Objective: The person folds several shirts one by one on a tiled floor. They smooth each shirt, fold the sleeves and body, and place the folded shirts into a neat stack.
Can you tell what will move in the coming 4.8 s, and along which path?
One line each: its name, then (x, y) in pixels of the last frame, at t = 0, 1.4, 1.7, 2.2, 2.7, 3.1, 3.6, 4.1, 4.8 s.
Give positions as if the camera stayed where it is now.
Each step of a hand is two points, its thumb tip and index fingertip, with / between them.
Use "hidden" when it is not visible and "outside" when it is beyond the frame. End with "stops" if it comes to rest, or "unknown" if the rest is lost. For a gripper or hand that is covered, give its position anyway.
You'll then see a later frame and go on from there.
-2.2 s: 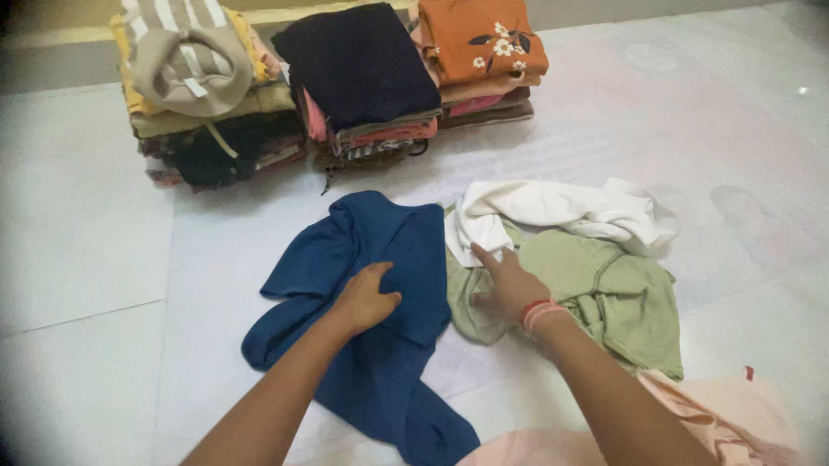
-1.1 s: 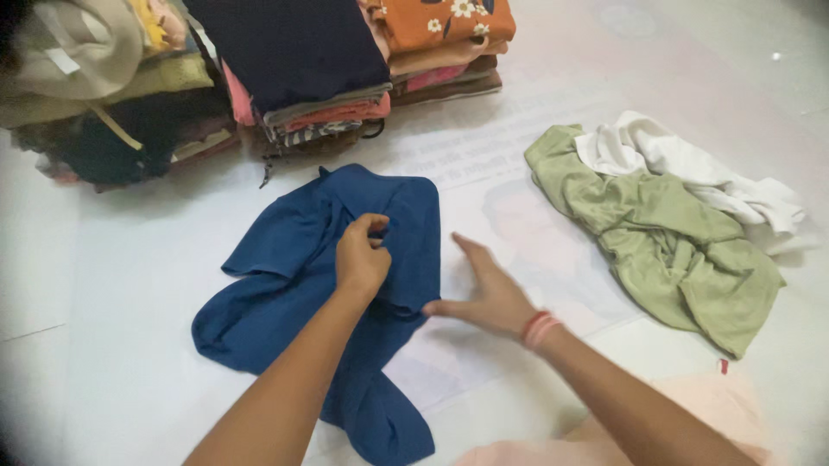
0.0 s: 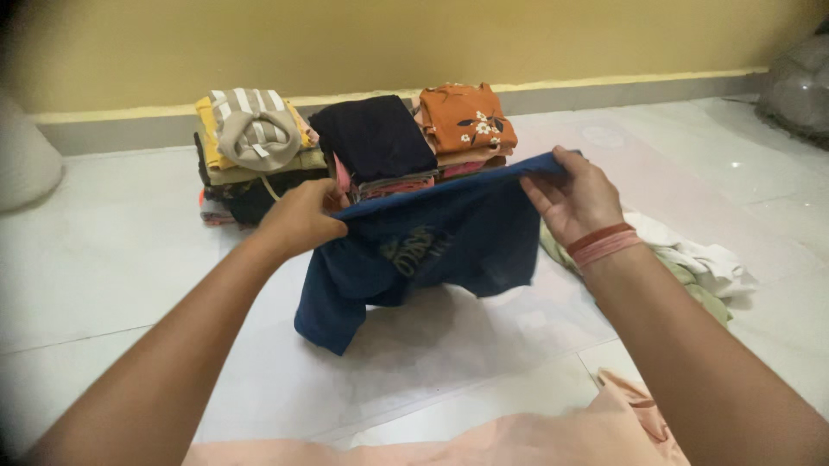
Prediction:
blue printed T-shirt: (421, 246) (417, 273) (409, 280) (397, 142) (375, 295) (378, 293) (372, 314) (373, 330) (375, 321)
left hand: (341, 229)/(337, 204) (266, 256)/(257, 232) (228, 228)/(227, 214) (167, 79)/(160, 60) (232, 343)/(247, 327) (299, 373)/(304, 336) (307, 362)/(295, 364) (279, 278)/(275, 263) (269, 256)/(263, 238)
right hand: (561, 153)/(557, 156) (602, 151)/(595, 155) (573, 196)/(565, 156) (625, 32)/(624, 12) (509, 314)/(495, 302) (456, 362)/(444, 335) (450, 366)/(438, 369) (436, 239)/(442, 228) (428, 228)/(434, 241)

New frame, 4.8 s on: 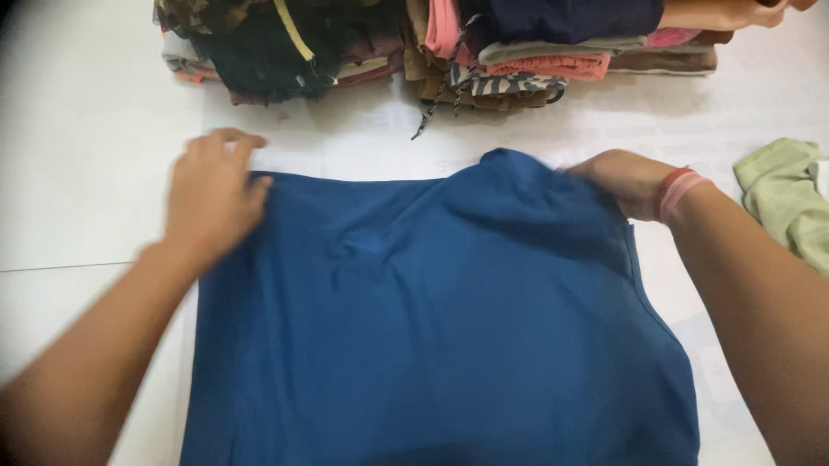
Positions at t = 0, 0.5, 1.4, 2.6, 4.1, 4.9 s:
blue printed T-shirt: (440, 324) (441, 332) (431, 329) (440, 303) (410, 325) (430, 336)
left hand: (270, 180)/(261, 144) (379, 238)/(369, 192) (317, 267)/(293, 221) (270, 425)/(239, 385) (263, 460)/(293, 405) outside/(287, 436)
right hand: (559, 167)/(554, 187) (553, 232)/(559, 215) (515, 326)/(509, 273) (243, 262)/(265, 259) outside (649, 460)/(645, 443)

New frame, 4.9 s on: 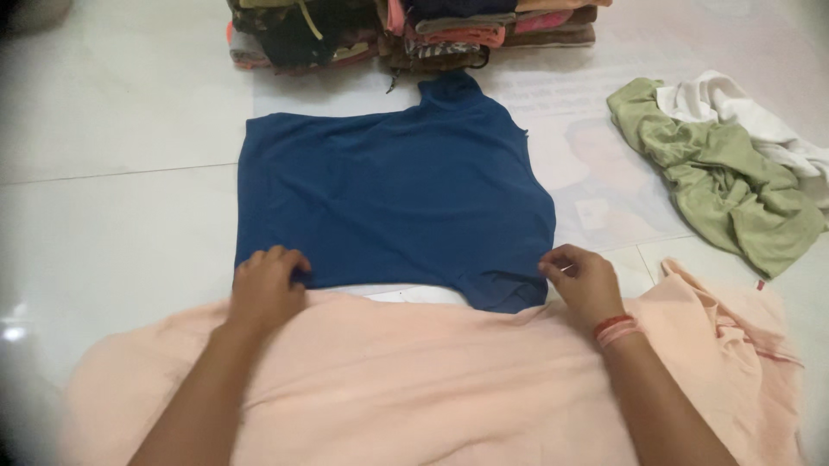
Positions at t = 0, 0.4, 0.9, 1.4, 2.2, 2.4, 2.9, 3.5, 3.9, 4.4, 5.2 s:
blue printed T-shirt: (395, 201) (400, 197) (418, 196) (410, 194) (385, 159) (387, 157) (384, 167) (378, 170) (382, 179) (382, 179) (371, 169)
left hand: (296, 286)/(304, 267) (491, 305)/(483, 288) (475, 318)/(474, 317) (280, 294)/(287, 271) (253, 188)/(240, 180) (248, 212)/(213, 215) (259, 255)/(248, 251) (249, 232)/(245, 208) (309, 272)/(286, 227) (284, 204)/(278, 185) (230, 148)/(223, 157)
right hand: (542, 269)/(542, 265) (533, 300)/(540, 291) (546, 321)/(550, 313) (547, 274)/(541, 272) (539, 151)/(533, 156) (522, 186)/(538, 173) (544, 244)/(552, 216) (520, 222)/(523, 185) (481, 262)/(487, 222) (496, 185)/(501, 177) (492, 96)/(501, 99)

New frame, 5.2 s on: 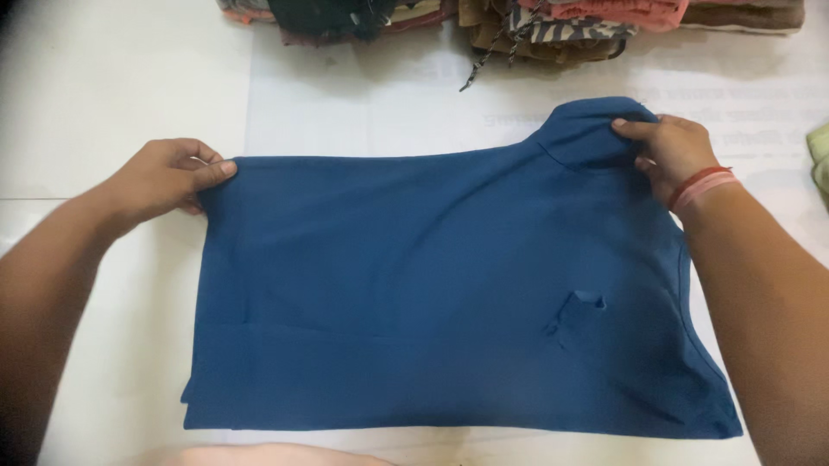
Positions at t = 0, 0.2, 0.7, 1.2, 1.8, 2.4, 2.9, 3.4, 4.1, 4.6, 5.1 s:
blue printed T-shirt: (447, 285) (443, 292) (456, 344) (458, 370) (427, 335) (433, 326) (422, 334) (443, 375) (513, 400) (523, 382) (517, 373)
left hand: (235, 169)/(227, 174) (246, 180)/(232, 170) (229, 295)/(244, 274) (234, 300)/(243, 280) (236, 229)/(234, 241) (275, 282)/(233, 282) (285, 296)/(258, 278) (358, 277)/(318, 227) (362, 273)/(371, 249) (386, 288)/(389, 268) (420, 316)/(380, 276)
right hand: (616, 122)/(623, 123) (603, 128)/(610, 118) (679, 335)/(667, 309) (657, 361)/(640, 331) (580, 241)/(599, 204) (464, 260)/(489, 206) (379, 272)/(397, 231) (452, 255)/(406, 228) (467, 305)/(483, 269) (480, 318)/(509, 286) (527, 312)/(551, 284)

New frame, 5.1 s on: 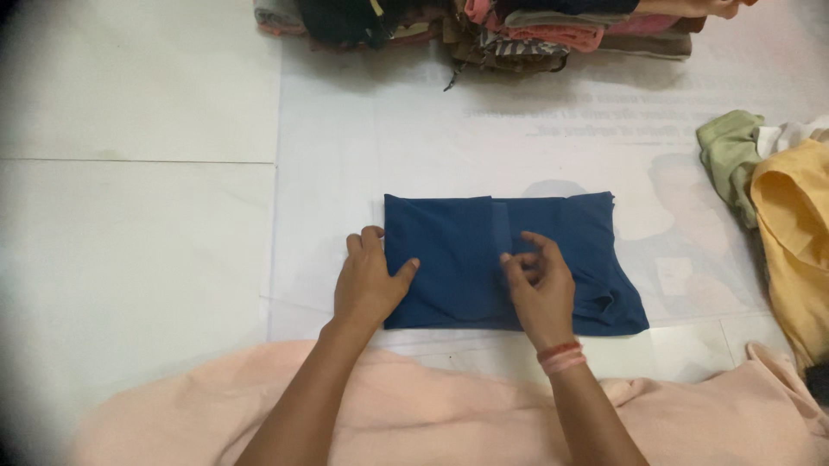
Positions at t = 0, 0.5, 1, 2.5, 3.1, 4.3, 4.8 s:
blue printed T-shirt: (503, 263) (504, 262) (509, 260) (508, 263) (501, 261) (514, 263) (514, 277)
left hand: (416, 265)/(379, 234) (431, 324)/(385, 237) (394, 303)/(402, 297) (471, 312)/(470, 294) (430, 275)/(412, 245) (601, 277)/(540, 221) (518, 300)/(498, 251)
right hand: (504, 258)/(523, 236) (502, 218)/(525, 192) (504, 312)/(497, 293) (459, 214)/(486, 198) (496, 229)/(521, 191) (615, 234)/(567, 233) (536, 286)/(541, 273)

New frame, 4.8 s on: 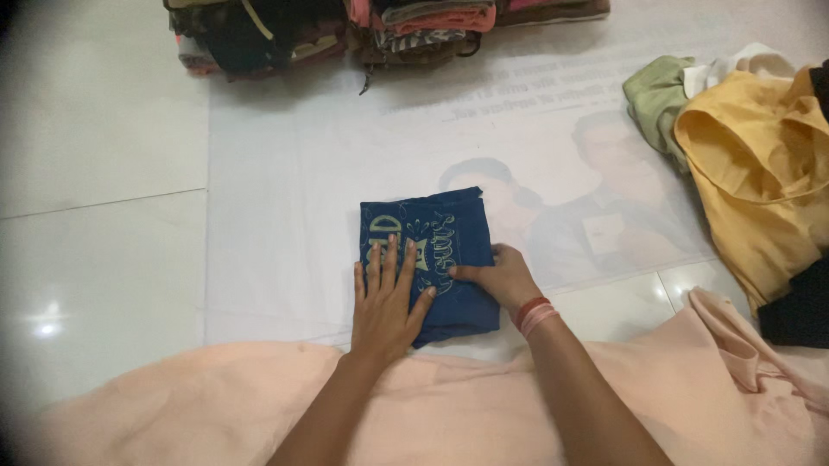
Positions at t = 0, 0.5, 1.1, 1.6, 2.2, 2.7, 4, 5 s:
blue printed T-shirt: (430, 265) (425, 268) (425, 263) (388, 239) (395, 238) (405, 239) (400, 267) (256, 47)
left hand: (432, 287)/(410, 241) (429, 287)/(409, 242) (399, 264)/(391, 242) (261, 249)/(276, 239) (337, 266)/(323, 253) (349, 290)/(338, 278) (363, 280)/(341, 277) (190, 52)/(179, 26)
right hand: (450, 271)/(465, 258) (441, 279)/(441, 274) (450, 263)/(442, 246) (421, 286)/(381, 248) (455, 265)/(471, 239) (479, 269)/(483, 247) (431, 284)/(442, 287) (324, 48)/(329, 24)

